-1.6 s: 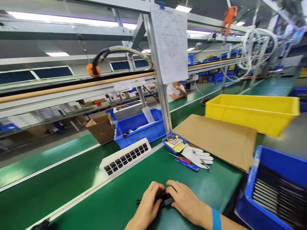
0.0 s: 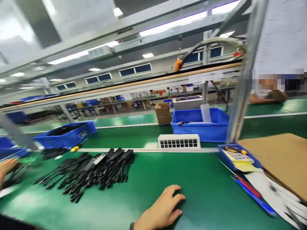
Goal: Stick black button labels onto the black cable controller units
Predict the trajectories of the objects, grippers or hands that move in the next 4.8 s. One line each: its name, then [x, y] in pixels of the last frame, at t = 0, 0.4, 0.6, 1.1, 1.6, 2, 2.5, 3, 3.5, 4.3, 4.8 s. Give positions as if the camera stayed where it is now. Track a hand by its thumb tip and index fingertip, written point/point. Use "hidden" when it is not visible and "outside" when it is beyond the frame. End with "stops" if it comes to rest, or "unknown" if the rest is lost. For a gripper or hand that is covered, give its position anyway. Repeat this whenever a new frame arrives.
white backing sheet of button labels: [179, 143] [179, 143] [175, 143] [172, 141] [173, 190] [174, 189] [169, 188] [172, 187] stops
left hand: [180, 215]/[186, 199] [160, 190]/[164, 183] [163, 188]/[165, 187] [159, 186]/[163, 180] [163, 197]/[162, 199] [159, 196]/[159, 195] [149, 192]/[151, 193] [171, 195]/[168, 193] [171, 190]/[169, 191] [170, 193]/[168, 193] [170, 189]/[168, 191]

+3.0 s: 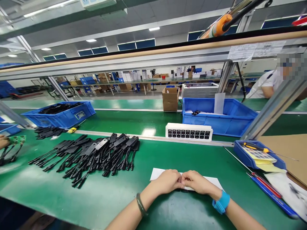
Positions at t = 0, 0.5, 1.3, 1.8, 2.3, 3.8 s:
left hand: [184, 189]/[179, 186] [183, 183]/[180, 183] [181, 186]/[179, 184] [181, 182]/[179, 183] [180, 177]/[178, 179] [168, 184]/[167, 182]
right hand: [183, 183]/[183, 188] [193, 181]/[195, 187] [208, 189]/[206, 188] [211, 181]/[212, 184] [207, 172]/[212, 178] [200, 170]/[204, 175]

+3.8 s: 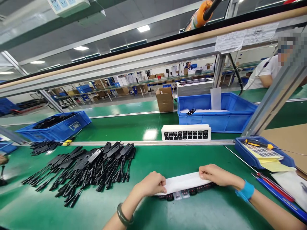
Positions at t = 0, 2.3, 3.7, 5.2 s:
white backing sheet of button labels: [181, 184] [172, 156] stops
black cable controller unit: hidden [125, 153] [186, 186] [186, 185]
black button label: hidden [212, 157] [187, 184] [187, 185]
left hand: [166, 194]/[165, 192] [126, 156]/[121, 149] [193, 202]/[189, 181] [190, 195]/[189, 183]
right hand: [200, 175]/[205, 180] [220, 155]/[219, 154] [187, 176]/[188, 177] [187, 176]/[188, 169]

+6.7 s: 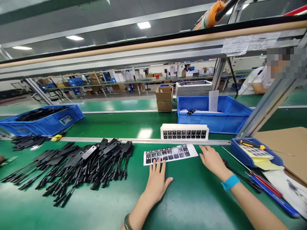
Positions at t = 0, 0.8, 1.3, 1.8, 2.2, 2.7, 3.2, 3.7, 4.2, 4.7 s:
black cable controller unit: hidden [125, 148] [131, 150] [173, 173] [184, 183] [184, 184] [185, 183] [183, 184] [179, 182] [190, 164]
black button label: [204, 161] [214, 159] [221, 157] stops
black button label: hidden [195, 157] [188, 167] [189, 175] [185, 181] [185, 183] [185, 184] [183, 183] [179, 179] [190, 162]
left hand: [170, 177]/[165, 161] [131, 156]/[125, 149] [131, 154]/[129, 151] [180, 179]/[178, 173] [190, 196]/[186, 179] [191, 198]/[188, 180] [190, 194]/[188, 179] [182, 183]/[187, 180] [180, 180]/[180, 174] [177, 178]/[178, 169]
right hand: [202, 153]/[200, 146] [202, 154]/[202, 155] [195, 163]/[194, 165] [191, 165]/[192, 169] [186, 171]/[187, 174] [184, 175]/[186, 178] [184, 174]/[186, 178] [182, 180]/[180, 169] [183, 180]/[178, 167] [192, 171]/[189, 157]

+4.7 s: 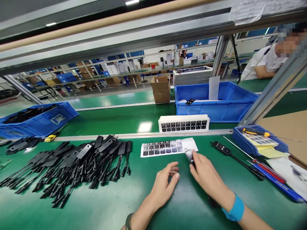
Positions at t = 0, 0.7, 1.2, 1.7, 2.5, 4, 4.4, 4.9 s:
black cable controller unit: [191, 157] [217, 151] stops
black cable controller unit: hidden hidden [123, 151] [137, 151] [185, 177] [186, 178] [186, 178] [183, 179]
black button label: [190, 155] [217, 150] stops
black button label: [179, 146] [180, 148] [188, 155] [188, 165] [185, 175] [186, 178] [186, 178] [183, 178]
left hand: [178, 173]/[178, 163] [165, 167]/[163, 155] [135, 153]/[127, 146] [143, 154]/[137, 147] [189, 188]/[185, 175] [190, 186]/[187, 178] [190, 186]/[187, 178] [181, 182]/[181, 179]
right hand: [193, 164]/[190, 150] [181, 141]/[180, 143] [196, 153]/[196, 153] [193, 160]/[195, 163] [186, 166]/[188, 169] [186, 167]/[188, 171] [185, 167]/[188, 171] [181, 176]/[181, 165]

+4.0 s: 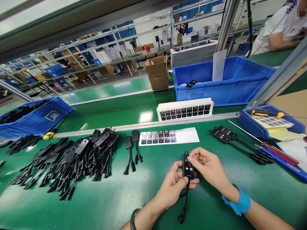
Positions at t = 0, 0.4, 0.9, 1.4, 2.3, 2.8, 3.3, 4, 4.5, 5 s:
black cable controller unit: [188, 167] [188, 166] [185, 168] [181, 166] [216, 141] stops
black cable controller unit: [135, 136] [135, 136] [135, 136] [135, 136] [135, 136] [135, 136] [135, 146] [176, 159] [185, 167] [186, 168]
black button label: [189, 167] [188, 167] [185, 166] [181, 164] [216, 140] stops
black button label: [173, 136] [173, 136] [173, 136] [173, 136] [173, 136] [176, 136] [185, 151] [186, 160] [186, 167] [187, 167]
left hand: [193, 176]/[189, 166] [193, 176]/[189, 166] [183, 171]/[183, 169] [183, 165]/[182, 162] [164, 155]/[162, 144] [160, 152]/[158, 143] [137, 152]/[132, 145] [183, 167]/[180, 160] [191, 179]/[187, 165] [192, 178]/[188, 165]
right hand: [188, 157]/[190, 160] [187, 157]/[190, 160] [183, 165]/[183, 154] [184, 163]/[177, 151] [187, 134]/[182, 130] [183, 131]/[182, 133] [193, 147]/[193, 149] [192, 151]/[192, 154] [186, 158]/[187, 160] [186, 158]/[187, 161]

